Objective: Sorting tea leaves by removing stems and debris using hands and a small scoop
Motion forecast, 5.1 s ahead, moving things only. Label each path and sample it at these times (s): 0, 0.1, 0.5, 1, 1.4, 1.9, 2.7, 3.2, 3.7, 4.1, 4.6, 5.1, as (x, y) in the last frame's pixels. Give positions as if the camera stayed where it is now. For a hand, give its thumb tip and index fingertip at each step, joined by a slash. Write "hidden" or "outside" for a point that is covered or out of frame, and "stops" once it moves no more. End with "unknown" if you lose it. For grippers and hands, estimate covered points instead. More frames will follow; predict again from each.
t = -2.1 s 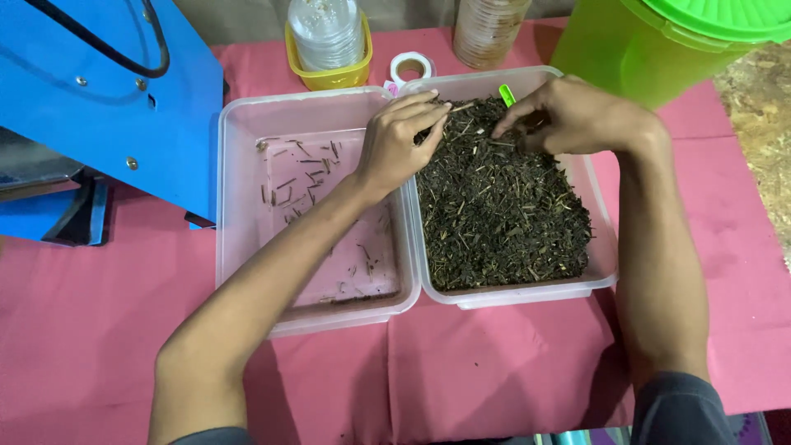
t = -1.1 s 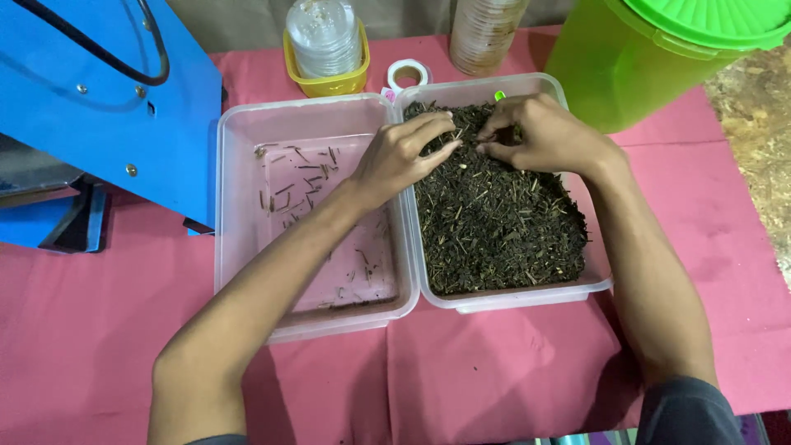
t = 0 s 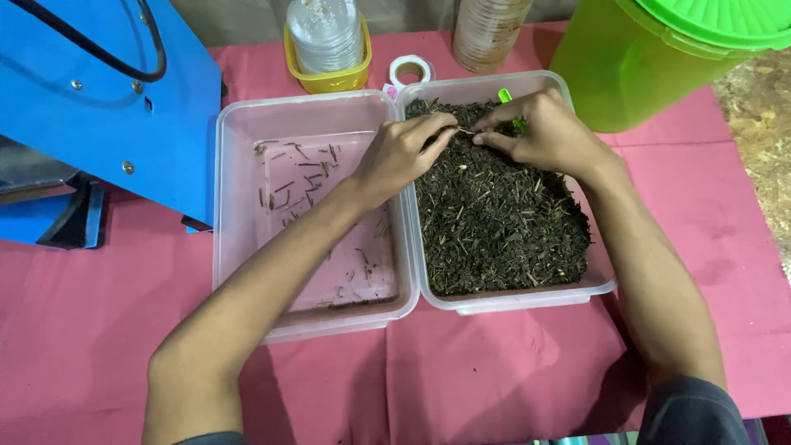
small green plastic scoop: (507, 99) (507, 99) (507, 99) (507, 99) (507, 99) (507, 99) (507, 99) (507, 99) (514, 112) (508, 108) (496, 113) (515, 124)
left hand: (452, 132)/(461, 123) (454, 131)/(463, 123) (451, 133)/(461, 125) (450, 135)/(459, 129) (449, 134)/(457, 128) (449, 136)/(459, 129) (451, 135)/(461, 128) (455, 141)/(465, 137) (459, 141)/(465, 126) (459, 143)/(467, 130) (460, 145)/(467, 131) (454, 140)/(465, 132)
right hand: (477, 143)/(472, 134) (477, 144)/(471, 133) (495, 132)/(475, 121) (488, 144)/(472, 134) (483, 146)/(481, 142) (475, 148)/(463, 151) (477, 139)/(475, 132) (479, 134)/(476, 127) (496, 118)/(495, 93) (523, 119)/(502, 94) (520, 125)/(495, 96) (514, 133)/(504, 125)

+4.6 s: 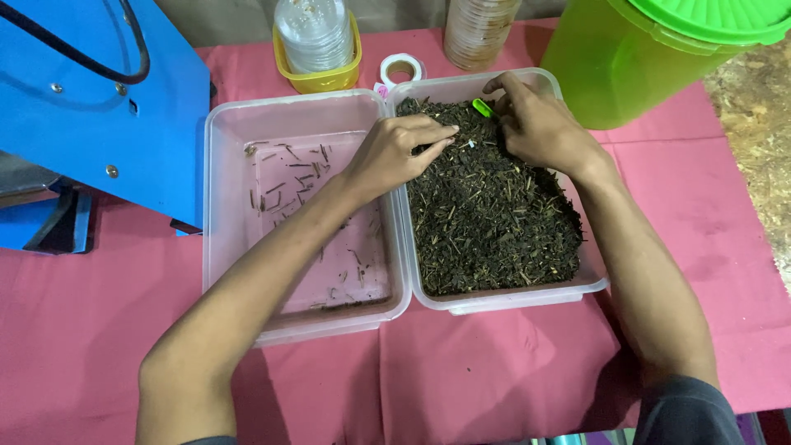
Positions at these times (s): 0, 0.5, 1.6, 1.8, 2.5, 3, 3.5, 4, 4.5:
small green plastic scoop: (486, 111) (505, 122) (515, 89) (518, 92) (521, 101) (512, 97) (572, 188) (530, 164) (528, 142)
left hand: (452, 144)/(458, 130) (445, 139)/(456, 131) (443, 141)/(453, 133) (439, 143)/(454, 133) (433, 136)/(449, 122) (437, 133)/(455, 114) stops
right hand: (511, 123)/(486, 95) (505, 131)/(496, 124) (497, 93)/(515, 105) (497, 100)/(510, 104) (516, 97)/(517, 100) (502, 111)/(519, 114) (546, 158)/(579, 163) (508, 142)/(526, 152) (500, 118)/(528, 134)

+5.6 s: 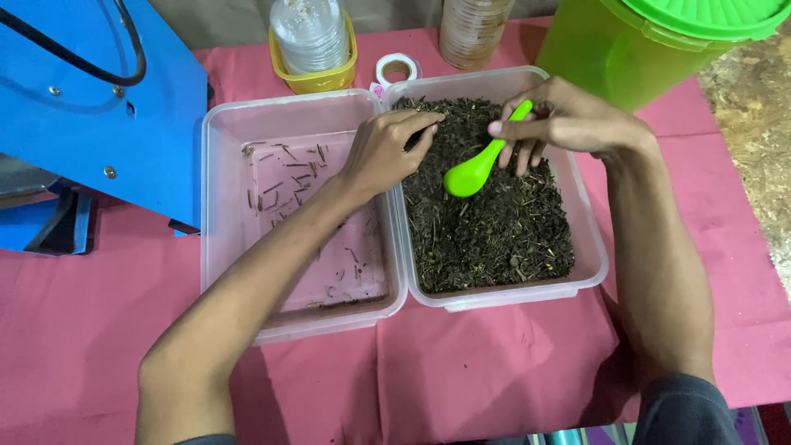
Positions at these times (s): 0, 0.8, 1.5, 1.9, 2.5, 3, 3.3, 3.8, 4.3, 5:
small green plastic scoop: (487, 156) (506, 143) (474, 167) (503, 118) (529, 65) (527, 84) (514, 97) (506, 100) (467, 92) (467, 92)
right hand: (487, 134)/(499, 153) (512, 125)/(517, 128) (485, 170)/(464, 165) (515, 103)/(510, 105) (540, 66)/(545, 52) (520, 54)/(545, 79) (507, 72)/(536, 90) (488, 94)/(519, 111) (457, 145)/(454, 107) (460, 121)/(449, 112)

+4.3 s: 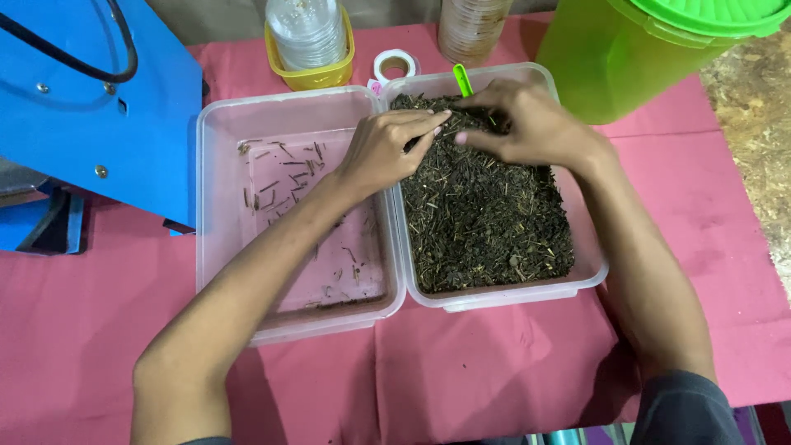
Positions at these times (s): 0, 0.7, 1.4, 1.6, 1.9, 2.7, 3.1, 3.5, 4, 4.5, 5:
left hand: (432, 130)/(450, 113) (430, 123)/(443, 107) (436, 131)/(446, 123) (438, 130)/(444, 114) (436, 134)/(447, 113) (446, 137)/(450, 126) (440, 137)/(450, 126) (440, 136)/(447, 128) (444, 140)/(449, 133) (441, 137)/(441, 135) (447, 133)/(452, 128)
right hand: (457, 143)/(454, 104) (460, 118)/(449, 109) (459, 117)/(451, 107) (452, 128)/(452, 117) (451, 135)/(452, 124) (460, 133)/(457, 121) (485, 136)/(479, 136) (497, 165)/(481, 133) (503, 145)/(494, 131) (468, 148)/(464, 135) (459, 142)/(457, 129)

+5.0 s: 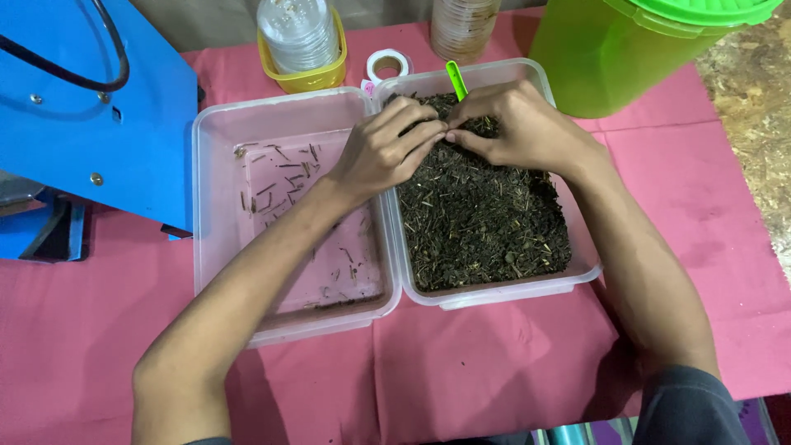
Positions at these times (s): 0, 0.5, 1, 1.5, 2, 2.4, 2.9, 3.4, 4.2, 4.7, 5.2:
thin pale tea stem: hidden hidden (442, 123) (433, 117) (435, 108) (433, 104) hidden hidden (446, 95) (445, 100) (447, 103)
left hand: (438, 131)/(443, 125) (421, 128)/(438, 114) (428, 129)/(437, 129) (423, 122)/(413, 126) (390, 130)/(407, 145) (395, 126)/(417, 133) (433, 131)/(443, 111) (429, 127)/(432, 120) (441, 105)/(441, 90) (436, 114)/(437, 91) (443, 125)/(447, 105)
right hand: (450, 139)/(447, 126) (451, 116)/(442, 95) (451, 126)/(437, 120) (453, 121)/(444, 117) (450, 112)/(449, 109) (447, 111)/(447, 104) (443, 135)/(442, 125) (448, 116)/(457, 88) (454, 98)/(455, 94) (456, 105)/(445, 82) (448, 115)/(449, 109)

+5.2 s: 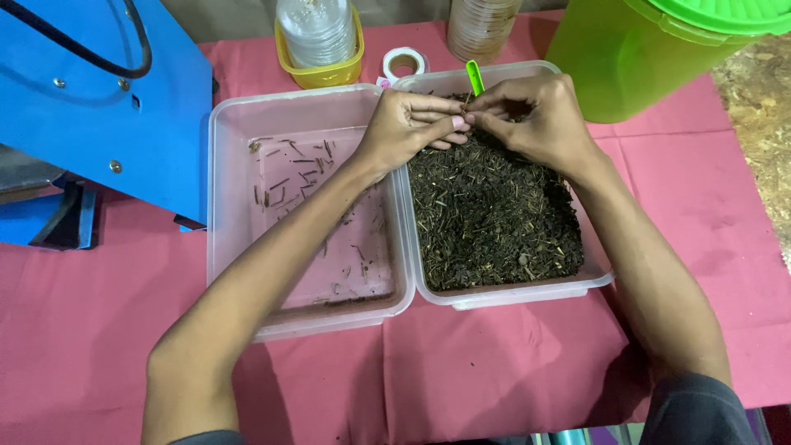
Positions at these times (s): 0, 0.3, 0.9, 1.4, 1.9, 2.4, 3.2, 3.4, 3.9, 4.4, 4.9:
left hand: (462, 125)/(466, 105) (460, 124)/(467, 105) (461, 117)/(466, 111) (462, 120)/(467, 109) (458, 120)/(469, 101) (456, 123)/(463, 111) (458, 123)/(464, 107) (460, 121)/(463, 111) (466, 125)/(467, 122) (439, 129)/(444, 117) (350, 145)/(356, 138)
right hand: (469, 115)/(469, 109) (466, 118)/(461, 111) (458, 134)/(465, 118) (459, 126)/(467, 114) (461, 130)/(461, 129) (461, 128)/(468, 111) (462, 120)/(474, 100) (459, 125)/(467, 93) (457, 126)/(459, 112) (444, 126)/(444, 124) (363, 153)/(369, 152)

